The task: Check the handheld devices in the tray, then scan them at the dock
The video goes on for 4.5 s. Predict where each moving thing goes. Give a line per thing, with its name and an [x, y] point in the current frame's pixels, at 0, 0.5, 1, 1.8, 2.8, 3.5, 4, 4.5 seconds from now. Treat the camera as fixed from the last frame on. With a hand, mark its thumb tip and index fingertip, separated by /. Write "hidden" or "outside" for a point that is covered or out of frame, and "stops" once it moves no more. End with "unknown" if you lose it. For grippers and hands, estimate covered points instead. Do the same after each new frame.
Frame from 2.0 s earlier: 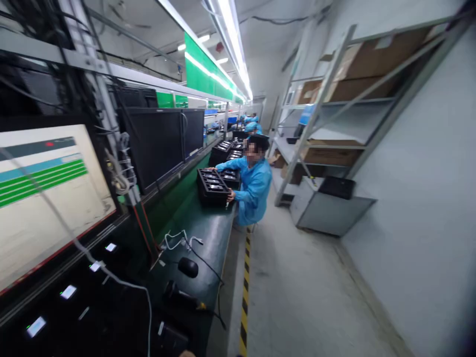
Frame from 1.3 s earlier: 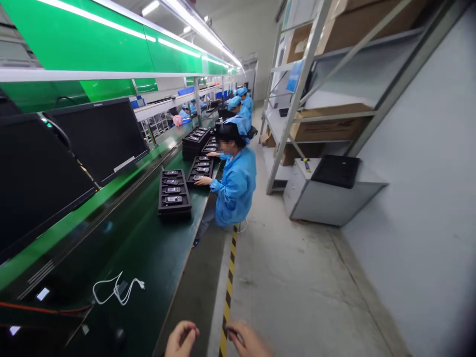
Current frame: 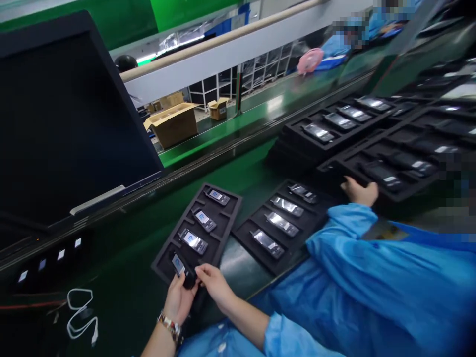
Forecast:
black handheld device with screen: [181, 269] [192, 282] [206, 268] [238, 266] [259, 275] [239, 281] [208, 280] [198, 278]
left hand: [186, 271]/[186, 266] [196, 284]/[198, 283] [215, 277]/[211, 263] [249, 274]/[237, 254] [263, 285]/[252, 262] [248, 293]/[239, 280] [218, 289]/[209, 280] [205, 285]/[198, 279]
right hand: [194, 268]/[195, 272] [201, 284]/[200, 278] [226, 277]/[213, 264] [268, 280]/[246, 260] [286, 296]/[260, 267] [256, 298]/[263, 303] [220, 295]/[223, 292] [208, 288]/[215, 294]

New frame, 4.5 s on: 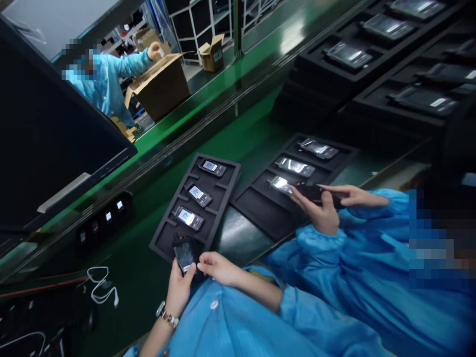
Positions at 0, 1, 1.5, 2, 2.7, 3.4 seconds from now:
black handheld device with screen: [185, 256] [177, 241] [173, 234] stops
black handheld device with screen: [189, 218] [185, 217] [189, 230] [195, 231] stops
left hand: [193, 262]/[188, 255] [184, 246]/[180, 241] [186, 226]/[189, 226] [196, 234]/[194, 225] [199, 236]/[187, 219] [199, 231]/[189, 220]
right hand: [193, 265]/[203, 268] [194, 229]/[193, 214] [196, 245]/[190, 226] unknown

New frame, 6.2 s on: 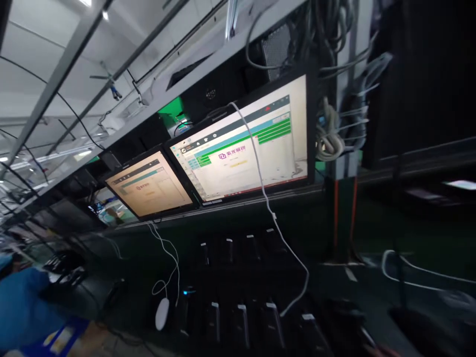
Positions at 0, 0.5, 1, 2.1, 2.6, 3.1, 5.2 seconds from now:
black and yellow barcode scanner: [348, 319] [333, 320] [323, 313] [352, 309] [368, 325] stops
white USB cable: [273, 215] [273, 215] [273, 215] [273, 215] [271, 208] [305, 196] [376, 234]
black handheld device with white label: [312, 332] [312, 332] [312, 332] [312, 332] [315, 327] [317, 321] [300, 304]

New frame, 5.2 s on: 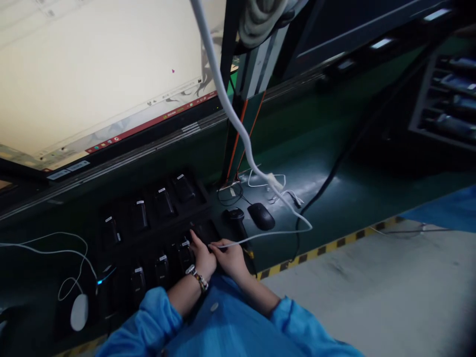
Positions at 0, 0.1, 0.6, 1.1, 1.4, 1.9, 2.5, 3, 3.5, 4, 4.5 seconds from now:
white USB cable: [272, 182] [264, 187] [230, 175] stops
black barcode scanner with blue light: [105, 278] [105, 278] [110, 283] [111, 292] [117, 315] [120, 303] [113, 305] [101, 306] stops
thin white USB cable: [63, 248] [63, 248] [63, 248] [63, 248] [63, 248] [63, 248] [63, 248] [63, 248] [64, 250] [75, 257] [68, 262]
left hand: [215, 248]/[191, 232] [218, 247]/[193, 231] [128, 282]/[121, 275] [111, 304]/[110, 309] [118, 331]/[118, 341] [125, 314]/[124, 320] [117, 314]/[118, 313] [107, 330]/[108, 313] [93, 294]/[93, 296] [144, 303]/[133, 292] unknown
right hand: [212, 246]/[212, 248] [214, 242]/[213, 243] [217, 261]/[226, 250] [170, 283]/[176, 274] [169, 288]/[173, 282] [167, 288]/[170, 283] [168, 288]/[171, 283] [167, 291]/[171, 284] [117, 307]/[119, 303] [114, 293]/[127, 300] [108, 301]/[121, 308]

